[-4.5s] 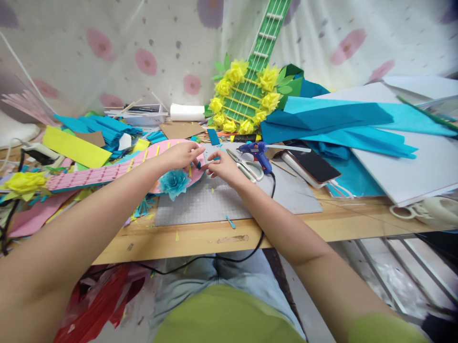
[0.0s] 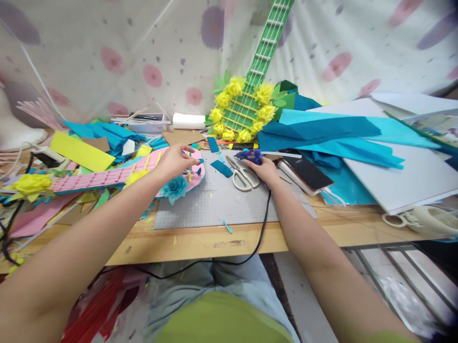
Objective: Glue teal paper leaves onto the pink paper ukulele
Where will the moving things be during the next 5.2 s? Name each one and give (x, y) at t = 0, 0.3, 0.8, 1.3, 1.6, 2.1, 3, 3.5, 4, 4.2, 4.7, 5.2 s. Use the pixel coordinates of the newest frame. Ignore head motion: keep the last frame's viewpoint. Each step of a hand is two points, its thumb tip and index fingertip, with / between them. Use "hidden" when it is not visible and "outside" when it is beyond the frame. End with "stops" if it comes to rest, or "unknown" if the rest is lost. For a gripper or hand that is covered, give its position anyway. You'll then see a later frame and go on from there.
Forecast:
small teal paper leaf: (200, 161) (196, 164) (200, 152) (197, 152) (198, 158) (199, 157) (200, 170) stops
left hand: (201, 164)/(195, 154) (194, 166)/(190, 155) (198, 151)/(192, 142) (197, 154)/(191, 146) (198, 159)/(191, 149) (194, 155)/(183, 149) (104, 181)/(89, 177) (102, 185)/(86, 180) (102, 184)/(89, 179) stops
right hand: (246, 160)/(251, 162) (250, 168)/(261, 167) (202, 157)/(207, 156) (198, 151)/(202, 151) (195, 160)/(200, 158) (196, 159)/(203, 159) (205, 178)/(207, 174) (203, 176)/(204, 174) (201, 175)/(203, 171) stops

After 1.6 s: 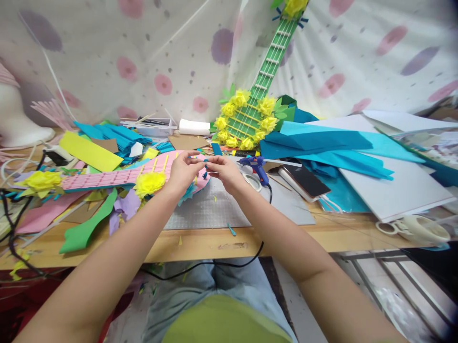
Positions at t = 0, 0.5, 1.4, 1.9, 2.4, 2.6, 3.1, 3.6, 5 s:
small teal paper leaf: (205, 162) (206, 161) (206, 173) stops
left hand: (207, 163)/(200, 153) (204, 159)/(192, 153) (117, 180)/(105, 176) (113, 184)/(100, 179) (113, 183)/(103, 177) (114, 182)/(103, 177) (114, 182)/(103, 177) (114, 182)/(104, 177) (120, 173)/(110, 165)
right hand: (204, 163)/(208, 162) (205, 163)/(211, 163) (211, 181)/(213, 177) (209, 179)/(210, 178) (207, 178)/(209, 174) (207, 178)/(210, 173) (208, 181)/(210, 173) (208, 180)/(209, 171) (215, 179)/(219, 170)

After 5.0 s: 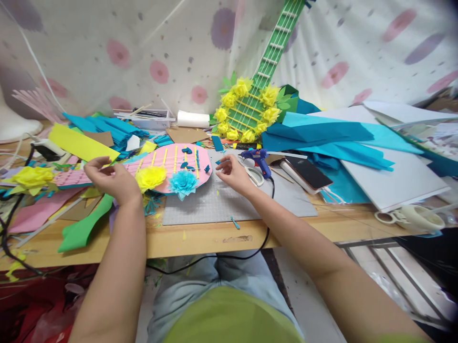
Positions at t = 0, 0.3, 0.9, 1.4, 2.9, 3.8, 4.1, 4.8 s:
blue hot glue gun: (258, 158) (258, 158) (258, 158) (258, 158) (258, 158) (261, 146) (237, 163) (234, 164)
small teal paper leaf: (184, 165) (184, 165) (184, 163) (187, 157) (189, 159) (199, 161) (201, 161) (203, 161)
left hand: (118, 168)/(106, 159) (154, 142)/(154, 141) (186, 166)/(181, 158) (187, 159)/(182, 149) (193, 157)/(184, 148) (199, 163)/(191, 150) (199, 164)/(194, 150) (202, 165)/(196, 151)
right hand: (217, 173)/(222, 163) (233, 171)/(234, 168) (239, 170)/(239, 173) (233, 164)/(233, 166) (217, 159)/(218, 156) (250, 153)/(249, 156) (230, 169)/(232, 172) (227, 171)/(230, 173)

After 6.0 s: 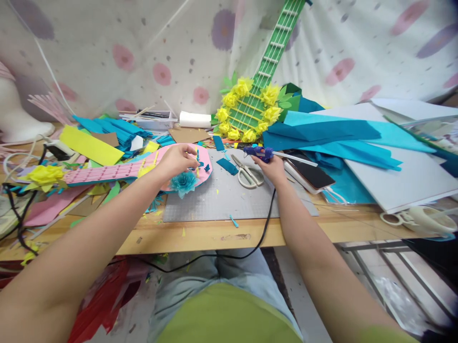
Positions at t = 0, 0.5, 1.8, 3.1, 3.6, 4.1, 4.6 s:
left hand: (200, 166)/(198, 157) (201, 167)/(198, 156) (201, 173)/(193, 147) (206, 172)/(190, 144) stops
right hand: (252, 156)/(256, 158) (250, 163)/(261, 159) (222, 160)/(226, 164) (220, 168)/(220, 162) (207, 173)/(205, 158) (210, 173)/(210, 159) (211, 174)/(210, 160)

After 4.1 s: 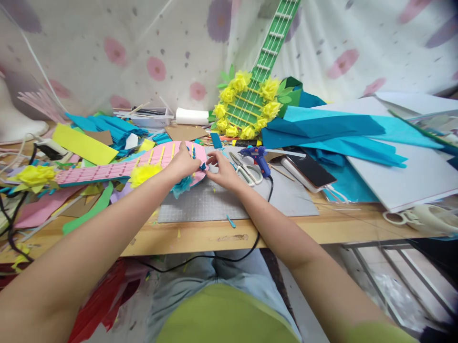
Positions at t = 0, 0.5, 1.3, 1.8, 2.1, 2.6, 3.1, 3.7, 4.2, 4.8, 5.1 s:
left hand: (198, 167)/(183, 142) (199, 168)/(185, 142) (202, 168)/(187, 143) (202, 168)/(188, 143) (200, 168)/(186, 142) (198, 167)/(185, 141) (189, 154)/(182, 133) (187, 162)/(185, 162) (182, 162)/(182, 155) (187, 159)/(186, 158) (188, 163)/(186, 158)
right hand: (206, 172)/(206, 158) (208, 173)/(206, 158) (215, 172)/(208, 159) (216, 172)/(209, 159) (216, 171)/(209, 159) (219, 170)/(211, 159) (219, 170)/(211, 160) (220, 166)/(216, 162) stops

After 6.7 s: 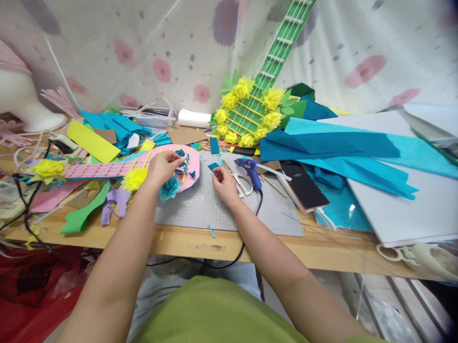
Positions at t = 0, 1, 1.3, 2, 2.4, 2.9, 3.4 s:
blue hot glue gun: (250, 168) (250, 168) (250, 168) (250, 168) (250, 168) (250, 168) (235, 166)
small teal paper leaf: (183, 162) (177, 160) (168, 162) (166, 159) (173, 161) (191, 162) (199, 164)
left hand: (185, 160)/(181, 163) (182, 160)/(180, 156) (173, 161)/(170, 155) (176, 160)/(171, 157) (182, 161)/(179, 158) (193, 161)/(194, 160) (199, 164)/(200, 163)
right hand: (214, 177)/(212, 174) (186, 163)/(189, 154) (183, 164)/(179, 158) (196, 167)/(194, 165) (205, 167)/(204, 163) (244, 175)/(252, 175) (228, 173)/(229, 172)

